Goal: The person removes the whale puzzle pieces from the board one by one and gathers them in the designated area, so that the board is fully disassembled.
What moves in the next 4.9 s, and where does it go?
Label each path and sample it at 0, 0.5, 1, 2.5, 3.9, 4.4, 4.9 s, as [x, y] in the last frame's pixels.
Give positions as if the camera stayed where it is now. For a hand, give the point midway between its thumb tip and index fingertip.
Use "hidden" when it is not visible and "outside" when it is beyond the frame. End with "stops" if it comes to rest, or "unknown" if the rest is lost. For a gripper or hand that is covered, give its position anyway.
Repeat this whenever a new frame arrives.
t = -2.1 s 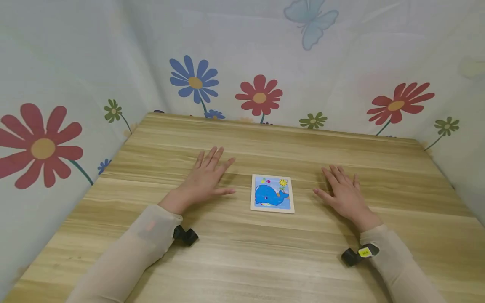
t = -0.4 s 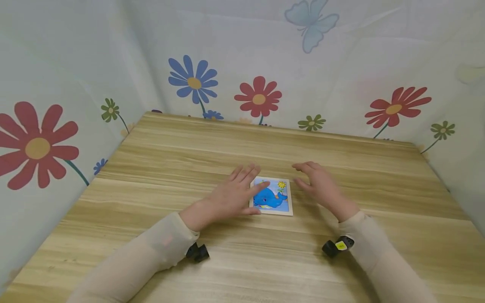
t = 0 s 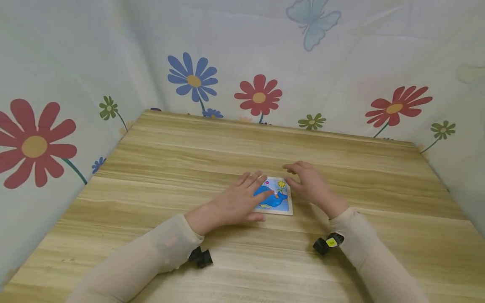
light blue corner puzzle piece with whale head: [258, 182] [258, 182] [258, 182] [258, 182] [274, 175] [288, 176] [294, 180]
left hand: [265, 203] [267, 212] stops
right hand: [278, 172] [265, 175] [258, 178] [258, 180] [272, 168] [287, 169] [292, 174]

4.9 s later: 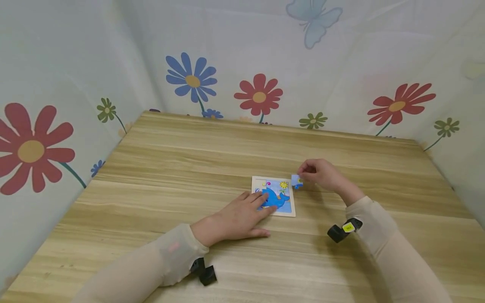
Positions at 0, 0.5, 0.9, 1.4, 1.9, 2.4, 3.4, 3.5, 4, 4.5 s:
right hand: [294, 174] [295, 177] [295, 178] [294, 173] [286, 171] [280, 172] [272, 175] [271, 176] [261, 180] [262, 182]

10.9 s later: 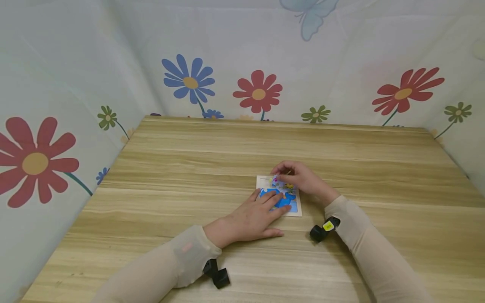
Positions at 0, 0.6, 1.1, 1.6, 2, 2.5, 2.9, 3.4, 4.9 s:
puzzle piece with pink and yellow balls: [279, 181] [287, 173] [302, 175] [316, 177] [321, 181] [320, 181] [320, 181] [320, 182] hidden
right hand: [269, 174] [278, 167] [293, 166] [306, 168] [311, 173] [309, 174] [310, 174] [310, 173] [283, 184]

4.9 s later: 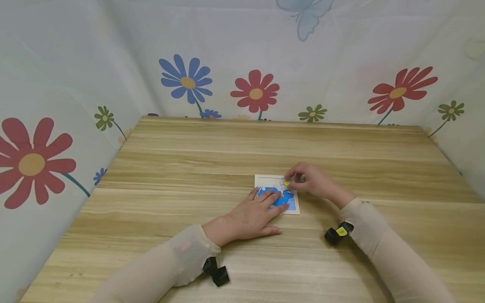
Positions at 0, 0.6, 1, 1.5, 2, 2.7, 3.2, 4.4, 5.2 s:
corner puzzle piece with yellow sun: [287, 183] [288, 184] [289, 184] [289, 181] [294, 179] [307, 174] [316, 174] [330, 178] [332, 179]
right hand: [281, 183] [278, 185] [278, 186] [278, 183] [283, 180] [296, 174] [305, 175] [319, 180] [321, 180]

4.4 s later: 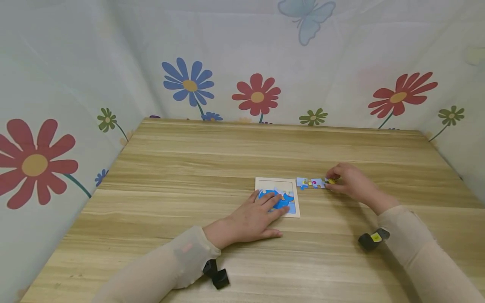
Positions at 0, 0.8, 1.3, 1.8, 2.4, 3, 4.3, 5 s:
right hand: [320, 182] [322, 183] [319, 177] [311, 177] [298, 179] [286, 185] [281, 191] [281, 190]

